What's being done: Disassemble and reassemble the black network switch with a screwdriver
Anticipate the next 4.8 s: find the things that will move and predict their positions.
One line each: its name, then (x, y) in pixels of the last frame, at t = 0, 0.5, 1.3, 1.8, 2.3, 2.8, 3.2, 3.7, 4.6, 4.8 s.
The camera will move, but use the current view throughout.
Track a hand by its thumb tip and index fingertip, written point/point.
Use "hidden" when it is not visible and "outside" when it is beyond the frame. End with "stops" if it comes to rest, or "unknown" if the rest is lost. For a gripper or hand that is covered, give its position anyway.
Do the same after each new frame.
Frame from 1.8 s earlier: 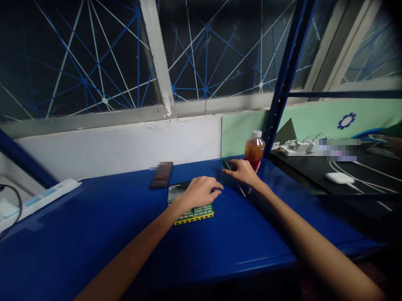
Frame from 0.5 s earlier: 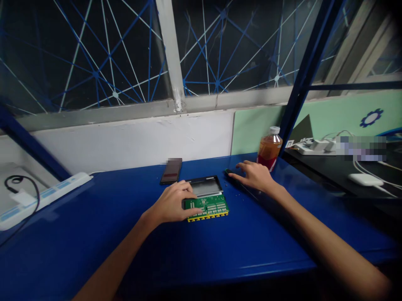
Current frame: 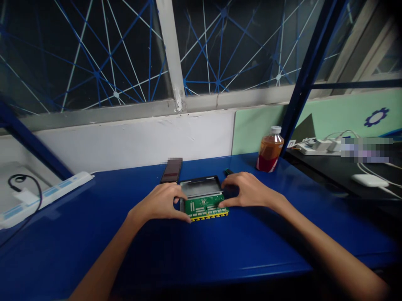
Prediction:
green circuit board with yellow ports: (207, 207) (206, 206) (206, 207) (206, 207) (205, 192) (203, 178) (203, 175) stops
left hand: (191, 223)/(186, 205) (186, 226)/(182, 208) (191, 227)/(184, 207) (193, 227)/(189, 203) (190, 209)/(186, 187) (190, 191)/(184, 172) (190, 190)/(182, 170) (189, 185)/(181, 163) (189, 182)/(192, 181) (186, 179)/(185, 189)
right hand: (221, 207)/(224, 191) (224, 219)/(231, 200) (225, 221)/(233, 203) (225, 220)/(233, 203) (223, 201)/(223, 182) (223, 186)/(224, 169) (223, 182)/(223, 163) (224, 182)/(224, 159) (227, 170)/(229, 174) (224, 175)/(228, 176)

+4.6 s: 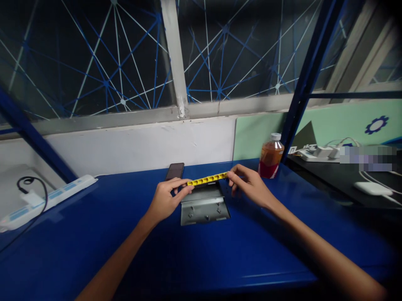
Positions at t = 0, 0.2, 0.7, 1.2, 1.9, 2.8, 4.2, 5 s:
green circuit board with yellow ports: (207, 180) (205, 178) (202, 182) (202, 181) (202, 181) (202, 180) (207, 183) (206, 202)
left hand: (191, 187)/(194, 186) (188, 183)/(187, 193) (184, 179)/(183, 190) (187, 180)/(182, 191) (186, 181)/(181, 190) (186, 180)/(186, 171) (194, 186)/(193, 199) (192, 203)/(183, 212)
right hand: (229, 175)/(231, 179) (225, 180)/(230, 182) (223, 184)/(228, 189) (224, 183)/(229, 190) (224, 182)/(229, 192) (225, 179)/(229, 190) (229, 175)/(239, 188) (219, 192)/(220, 193)

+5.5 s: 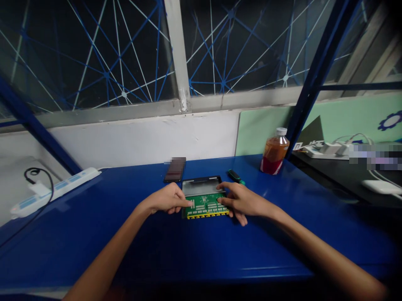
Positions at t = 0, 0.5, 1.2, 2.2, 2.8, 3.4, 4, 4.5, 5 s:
green and black screwdriver: (237, 178) (237, 178) (237, 178) (238, 177) (245, 167) (243, 165) (243, 167) (239, 165) (232, 168)
left hand: (195, 206)/(180, 212) (196, 207)/(184, 213) (198, 209)/(184, 214) (217, 230)/(219, 203) (215, 220)/(217, 203) (218, 224)/(218, 204) (218, 224)/(216, 204) (218, 210)/(218, 204) (215, 206)/(215, 208)
right hand: (219, 199)/(216, 192) (221, 201)/(217, 192) (220, 200)/(218, 191) (230, 180)/(237, 175) (240, 167)/(243, 164) (243, 161)/(241, 161) (241, 163)/(240, 162) (239, 160)/(240, 164) (233, 165)/(234, 167)

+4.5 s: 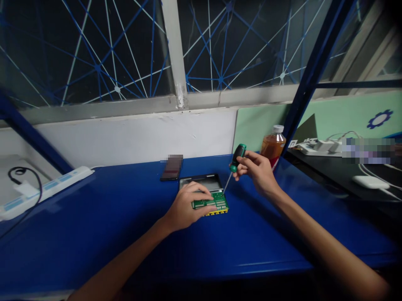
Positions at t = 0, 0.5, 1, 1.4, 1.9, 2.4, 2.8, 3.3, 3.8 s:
green and black screwdriver: (236, 162) (230, 166) (231, 165) (232, 166) (220, 165) (208, 175) (205, 177) (202, 179) (208, 178)
left hand: (216, 208)/(216, 202) (213, 204)/(213, 205) (213, 203)/(213, 205) (211, 201)/(212, 203) (206, 194)/(210, 195) (205, 201)/(209, 201) (205, 202)/(209, 202) (210, 201)/(208, 204) (207, 201)/(211, 207)
right hand: (237, 158)/(238, 161) (231, 163)/(232, 164) (233, 163)/(233, 165) (232, 165)/(233, 165) (218, 165)/(219, 162) (207, 183)/(206, 172) (206, 186)/(203, 173) (201, 188)/(202, 173) (205, 188)/(200, 165)

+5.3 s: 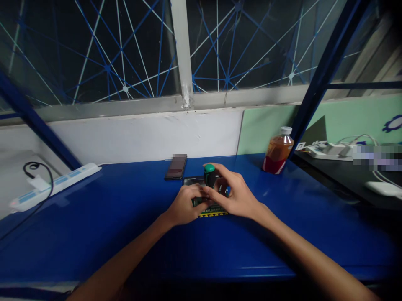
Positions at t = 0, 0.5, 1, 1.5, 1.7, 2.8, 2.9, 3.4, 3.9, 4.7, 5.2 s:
right hand: (209, 190)/(205, 168) (209, 189)/(206, 168) (208, 188)/(206, 169) (209, 188)/(206, 167) (209, 189)/(207, 167) (208, 191)/(207, 179) (208, 192)/(207, 179) (206, 190)/(208, 181) (207, 191)/(205, 176) (209, 191)/(206, 175) (205, 190)/(216, 184)

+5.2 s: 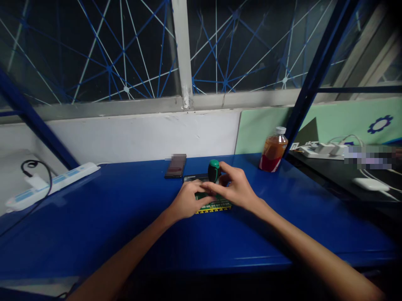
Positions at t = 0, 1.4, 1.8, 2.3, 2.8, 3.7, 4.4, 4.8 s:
green and black screwdriver: (214, 175) (226, 163) (247, 156) (241, 160) (243, 157) (232, 159) stops
left hand: (216, 198)/(217, 196) (216, 195)/(218, 191) (220, 206)/(221, 196) (220, 205)/(221, 197) (219, 201)/(220, 196) (216, 195)/(216, 195) stops
right hand: (206, 185)/(216, 179) (219, 166)/(226, 167) (242, 152)/(247, 157) (238, 159)/(243, 163) (237, 155)/(242, 159) (227, 156)/(230, 160) (224, 161)/(229, 161) (225, 162)/(233, 154)

